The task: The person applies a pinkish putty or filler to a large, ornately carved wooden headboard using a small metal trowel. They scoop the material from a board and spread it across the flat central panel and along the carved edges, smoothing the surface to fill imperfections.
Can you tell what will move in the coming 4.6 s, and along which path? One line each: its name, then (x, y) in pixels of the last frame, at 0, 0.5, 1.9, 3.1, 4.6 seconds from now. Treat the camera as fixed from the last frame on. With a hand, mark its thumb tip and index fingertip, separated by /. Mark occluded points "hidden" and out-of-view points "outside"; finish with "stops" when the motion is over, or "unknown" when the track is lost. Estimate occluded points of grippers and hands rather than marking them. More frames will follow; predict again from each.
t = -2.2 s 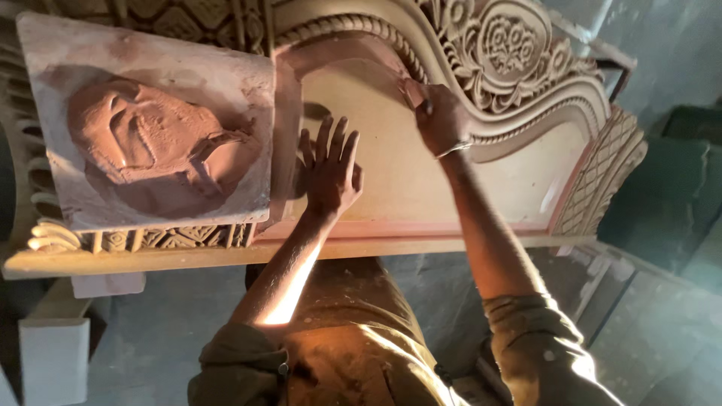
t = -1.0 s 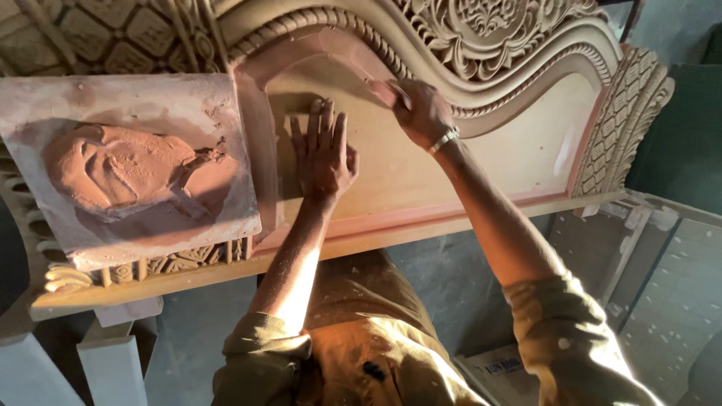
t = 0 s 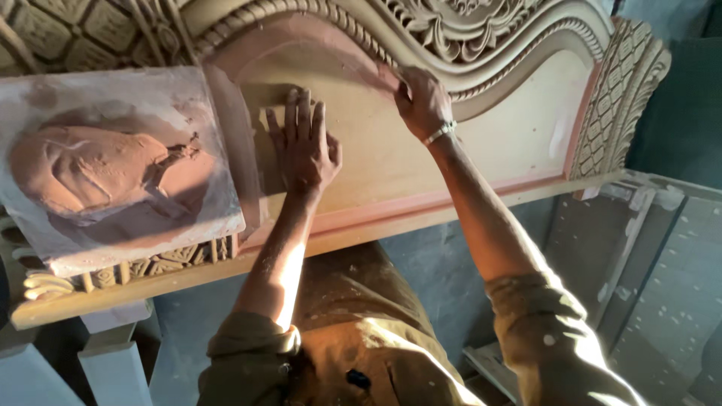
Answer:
small flat metal putty scraper: (390, 78) (412, 99) (444, 113) (465, 117) (508, 82)
left hand: (326, 136)/(318, 105) (324, 133)/(318, 101) (368, 151)/(363, 121) (420, 140)/(413, 111) (466, 127)/(459, 101)
right hand: (401, 86)/(392, 66) (425, 108)/(416, 88) (453, 121)/(443, 103) (477, 127)/(464, 116) (521, 82)/(509, 74)

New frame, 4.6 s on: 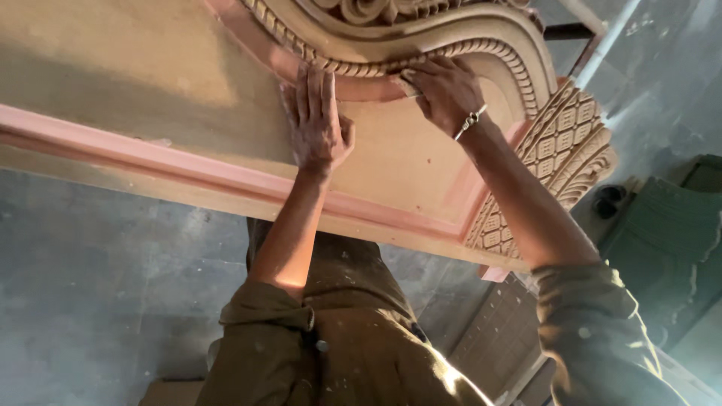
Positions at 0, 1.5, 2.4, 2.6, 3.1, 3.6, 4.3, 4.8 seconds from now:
small flat metal putty scraper: (406, 85) (455, 79) (469, 83) (503, 74) (512, 88) (514, 100) (454, 106) outside
left hand: (339, 116)/(326, 70) (395, 122)/(391, 80) (430, 130)/(439, 92) (430, 129)/(439, 88) (431, 130)/(440, 91) (428, 127)/(438, 90) (335, 163)/(338, 126) (12, 114)/outside
right hand: (421, 92)/(409, 75) (467, 84)/(453, 72) (479, 98)/(473, 76) (510, 86)/(502, 61) (519, 101)/(517, 83) (520, 113)/(520, 94) (471, 109)/(480, 75) outside

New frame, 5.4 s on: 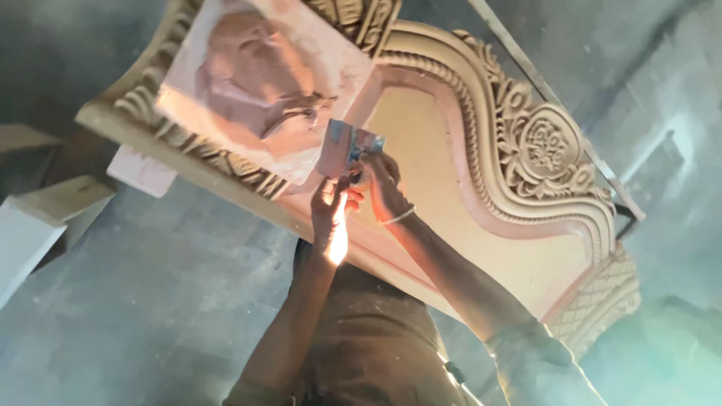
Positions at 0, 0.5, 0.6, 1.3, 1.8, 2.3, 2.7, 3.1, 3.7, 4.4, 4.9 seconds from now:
small flat metal putty scraper: (349, 151) (324, 176) (327, 180) (338, 202) (393, 219) (446, 258) (472, 277) (487, 289) (550, 354) (472, 294) (378, 236)
left hand: (344, 185)/(351, 178) (311, 192)/(310, 188) (313, 195)/(311, 189) (326, 216)/(327, 212) (383, 225)/(382, 224) (438, 267)/(436, 268) (464, 282)/(463, 280) (478, 283)/(479, 284) (555, 337)/(566, 340) (475, 271)/(486, 265) (366, 217)/(380, 212)
right hand: (362, 150)/(355, 150) (401, 127)/(380, 95) (401, 124)/(380, 89) (430, 162)/(456, 133) (449, 236)/(468, 209) (510, 250)/(514, 224) (541, 244)/(557, 222) (538, 264)/(560, 248) (609, 394)/(623, 381) (523, 326)/(524, 316) (401, 112)/(382, 80)

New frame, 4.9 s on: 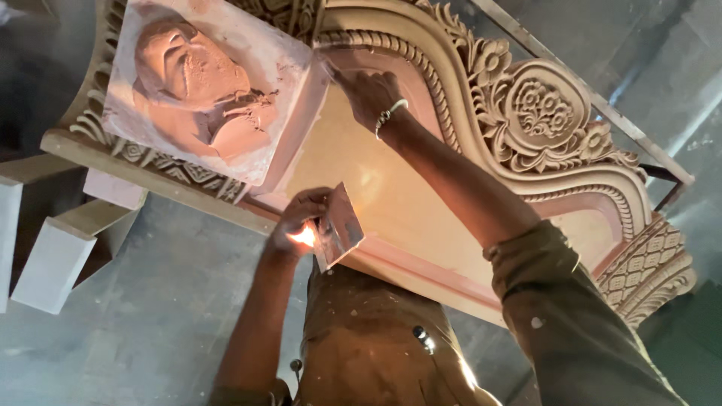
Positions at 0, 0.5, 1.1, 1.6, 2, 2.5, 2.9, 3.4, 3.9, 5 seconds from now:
small flat metal putty scraper: (337, 228) (354, 239) (385, 254) (440, 284) (464, 296) (478, 303) (484, 313) (519, 338) (540, 337) (504, 335)
left hand: (321, 209)/(338, 203) (341, 220)/(356, 213) (378, 236)/(393, 229) (433, 267)/(443, 260) (456, 279)/(464, 274) (475, 287)/(480, 283) (481, 298)/(488, 292) (521, 322)/(525, 320) (544, 319)/(546, 319) (507, 315)/(511, 306)
right hand: (356, 92)/(326, 61) (412, 109)/(406, 57) (438, 207)/(448, 167) (520, 225)/(502, 196) (572, 218)/(563, 188) (574, 238)/(592, 207) (574, 251)/(600, 234) (565, 336)/(564, 331) (591, 280)/(601, 254) (566, 368)/(577, 331)

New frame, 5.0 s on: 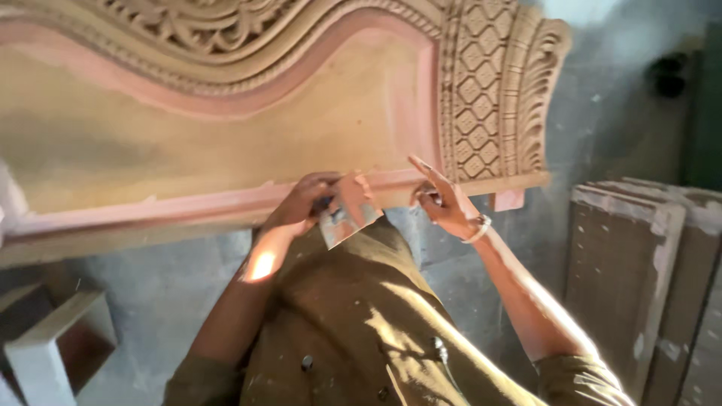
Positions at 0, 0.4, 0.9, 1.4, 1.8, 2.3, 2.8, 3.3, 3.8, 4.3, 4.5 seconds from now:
small flat metal putty scraper: (349, 210) (280, 212) (20, 161) (2, 171) (27, 114) outside outside outside outside outside outside
left hand: (332, 189)/(342, 178) (261, 198)/(284, 181) (49, 224)/(63, 207) outside outside outside outside outside outside outside outside
right hand: (427, 204)/(416, 159) (337, 210)/(308, 194) (40, 172)/(43, 173) (48, 186)/(20, 181) (27, 112)/(33, 102) outside outside outside outside (1, 180)/outside outside

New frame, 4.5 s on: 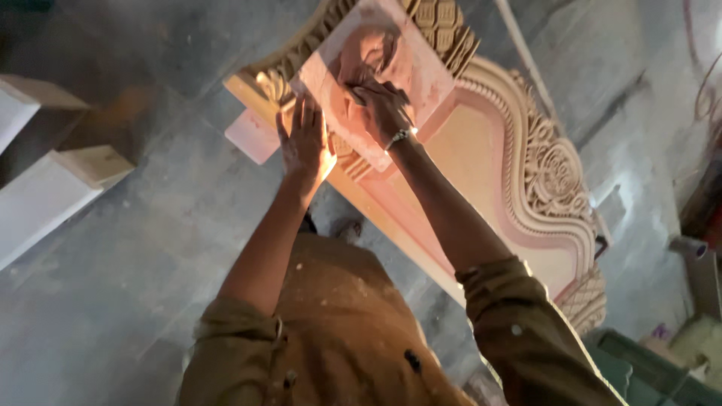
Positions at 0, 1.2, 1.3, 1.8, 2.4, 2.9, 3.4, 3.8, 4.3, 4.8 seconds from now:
small flat metal putty scraper: (361, 86) (460, 144) (454, 145) (469, 144) (431, 149) (439, 157) (447, 148) (445, 168) (463, 151) (409, 184)
left hand: (327, 140)/(316, 103) (336, 143)/(339, 129) (342, 153)/(346, 142) (358, 156)/(355, 124) (361, 156)/(358, 120) (381, 184)/(389, 153) (372, 187)/(383, 161) (379, 186)/(390, 162) (403, 175)/(417, 156) (421, 152)/(439, 137)
right hand: (366, 109)/(350, 91) (472, 165)/(461, 147) (455, 164)/(452, 151) (469, 152)/(469, 140) (439, 151)/(442, 141) (441, 178)/(443, 160) (451, 157)/(448, 146) (440, 173)/(444, 164) (454, 165)/(457, 155) (418, 194)/(421, 184)

